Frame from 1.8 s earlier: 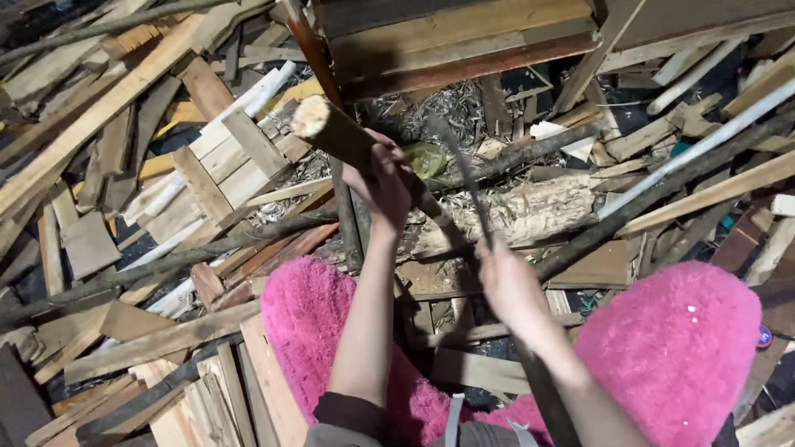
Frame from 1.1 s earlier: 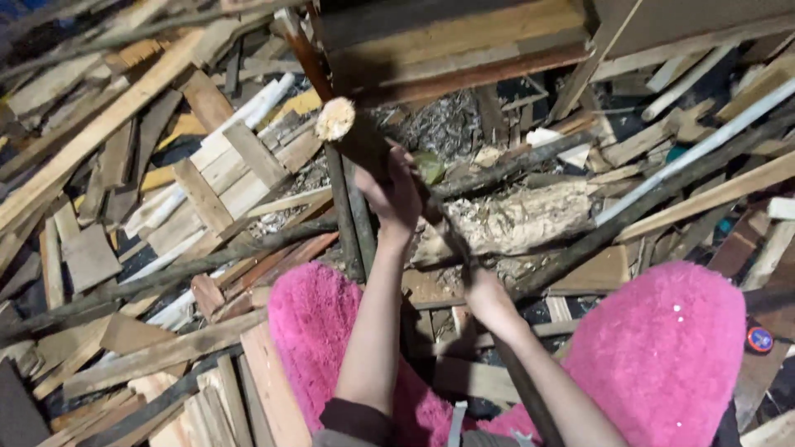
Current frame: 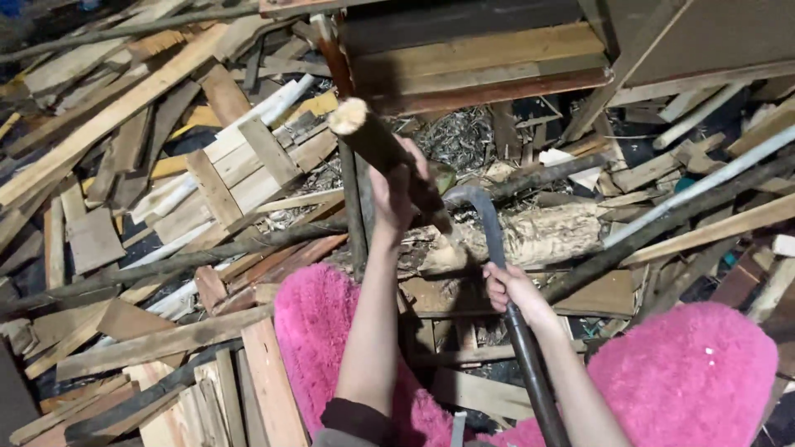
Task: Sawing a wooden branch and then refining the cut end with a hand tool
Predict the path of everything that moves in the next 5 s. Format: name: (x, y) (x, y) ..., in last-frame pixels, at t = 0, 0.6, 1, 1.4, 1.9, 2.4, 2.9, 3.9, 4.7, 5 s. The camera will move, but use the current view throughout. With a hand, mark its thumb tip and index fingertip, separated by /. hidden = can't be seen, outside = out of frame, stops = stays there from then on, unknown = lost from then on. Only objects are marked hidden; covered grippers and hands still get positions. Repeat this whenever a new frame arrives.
short partly debarked branch: (397, 168) (420, 208) (385, 182) (410, 167) (412, 165) (424, 177) (405, 174) (421, 187) (410, 179) (419, 181)
long-handled billhook: (509, 298) (538, 316) (536, 307) (532, 308) (531, 308) (499, 320) (496, 314) (515, 310) (497, 311) (487, 314)
left hand: (404, 157)/(422, 151) (290, 139)/(336, 124) (283, 142)/(342, 132) (383, 153)/(431, 154) (385, 160)/(437, 153) (397, 183)/(454, 181) (366, 169)/(421, 170) (363, 188)/(435, 175) (357, 186)/(422, 166) (372, 180)/(423, 159)
right hand: (490, 263)/(485, 273) (533, 276)/(541, 268) (519, 268)/(514, 273) (518, 271)/(512, 272) (516, 274)/(512, 273) (485, 305)/(488, 295) (478, 304)/(482, 282) (494, 282)/(496, 258) (481, 292)/(480, 271) (472, 300)/(470, 294)

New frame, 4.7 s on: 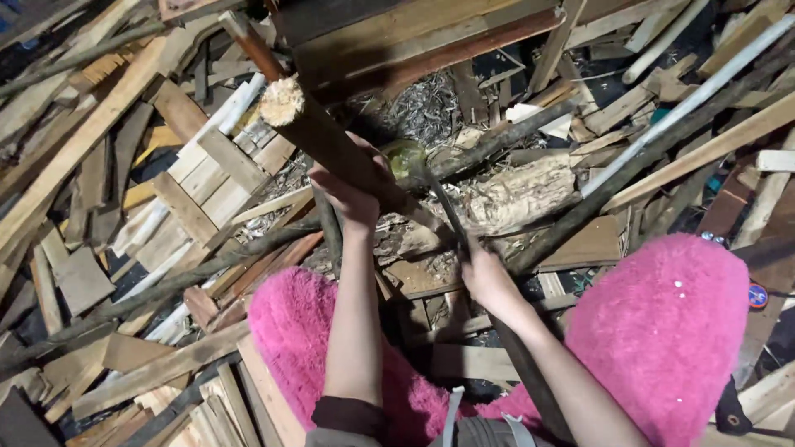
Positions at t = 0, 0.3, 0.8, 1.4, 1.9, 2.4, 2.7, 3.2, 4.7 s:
short partly debarked branch: (358, 168) (368, 168) (365, 170) (362, 162) (368, 152) (357, 151) (364, 162) (347, 165) (349, 169)
long-handled billhook: (482, 283) (475, 287) (483, 281) (489, 270) (486, 271) (484, 263) (478, 272) (468, 283) (482, 274)
left hand: (300, 185)/(371, 151) (314, 177)/(369, 144) (315, 176)/(369, 143) (314, 185)/(373, 144) (319, 169)/(374, 133) (307, 160)/(377, 135) (304, 159)/(380, 141) (368, 154)/(380, 146) (380, 175)/(379, 173)
right hand: (463, 266)/(460, 245) (457, 275)/(456, 270) (468, 268)/(469, 257) (473, 261)/(471, 227) (468, 262)/(466, 246) (463, 245)/(460, 236) (463, 261)/(460, 261) (445, 276)/(448, 281) (466, 268)/(457, 256)

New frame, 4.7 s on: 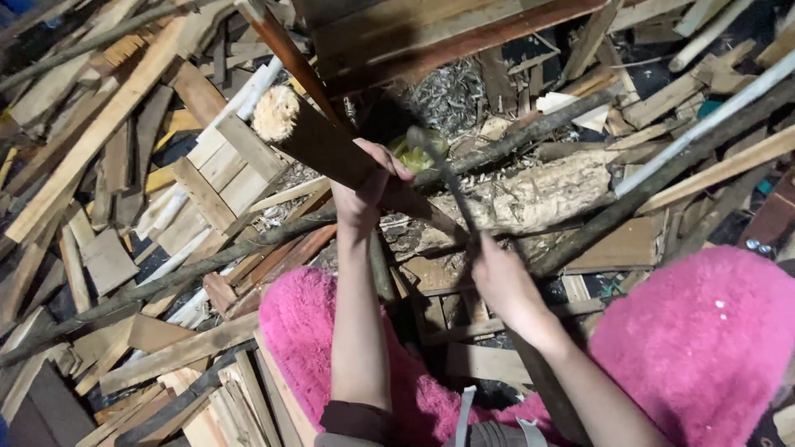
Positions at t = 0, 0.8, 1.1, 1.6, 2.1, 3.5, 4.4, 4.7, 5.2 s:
short partly debarked branch: (358, 170) (357, 184) (348, 184) (356, 181) (349, 164) (333, 154) (495, 167) (506, 178) (424, 186)
long-handled billhook: (494, 276) (495, 281) (494, 299) (492, 310) (504, 285) (493, 278) (545, 329) stops
left hand: (389, 177)/(389, 174) (379, 182)/(381, 196) (369, 183)/(373, 196) (366, 160)/(365, 167) (362, 142)/(370, 155) (349, 132)/(357, 145) (407, 160)/(417, 167) (429, 169)/(427, 176) (421, 157)/(418, 112)
right hand: (478, 270)/(469, 256) (478, 280)/(474, 254) (477, 293)/(477, 279) (465, 288)/(469, 275) (482, 269)/(473, 262) (474, 256)/(474, 257) (507, 202)/(531, 158) (488, 183)/(498, 158) (519, 190)/(536, 158)

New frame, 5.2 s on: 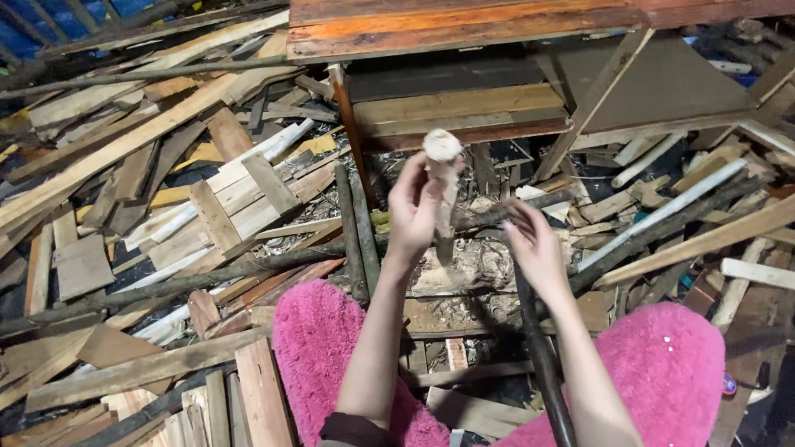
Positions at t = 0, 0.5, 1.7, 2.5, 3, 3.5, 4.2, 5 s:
short partly debarked branch: (443, 199) (418, 201) (409, 204) (409, 209) (413, 214) (414, 216) (421, 207) (415, 201)
long-handled billhook: (528, 317) (525, 322) (493, 320) (489, 327) (493, 328) (492, 334) (485, 324) (490, 313)
left hand: (446, 176)/(447, 148) (434, 173)/(406, 148) (415, 174)/(408, 156) (409, 174)/(405, 165) (416, 179)/(408, 156) (415, 178)/(406, 155) (421, 171)/(404, 165) (419, 177)/(413, 174)
right hand: (503, 228)/(516, 208) (509, 294)/(508, 295) (478, 312)/(467, 305) (474, 315)/(465, 307) (478, 314)/(470, 309) (478, 320)/(470, 309) (480, 312)/(474, 296) (474, 314)/(471, 295)

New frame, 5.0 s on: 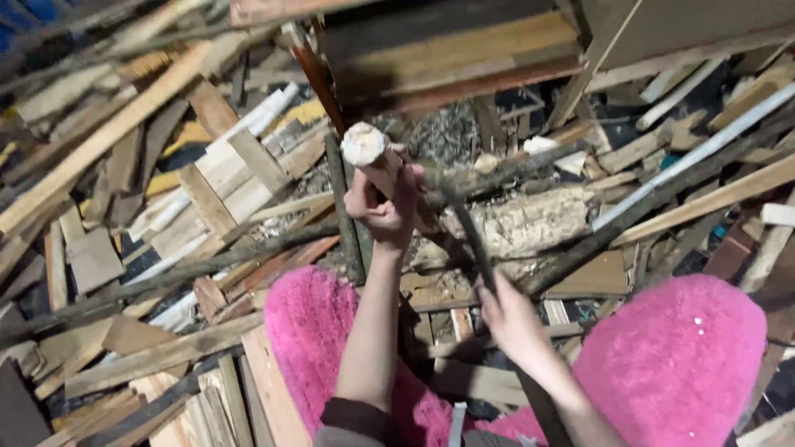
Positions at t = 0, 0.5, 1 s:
long-handled billhook: (501, 310) (502, 330) (514, 322)

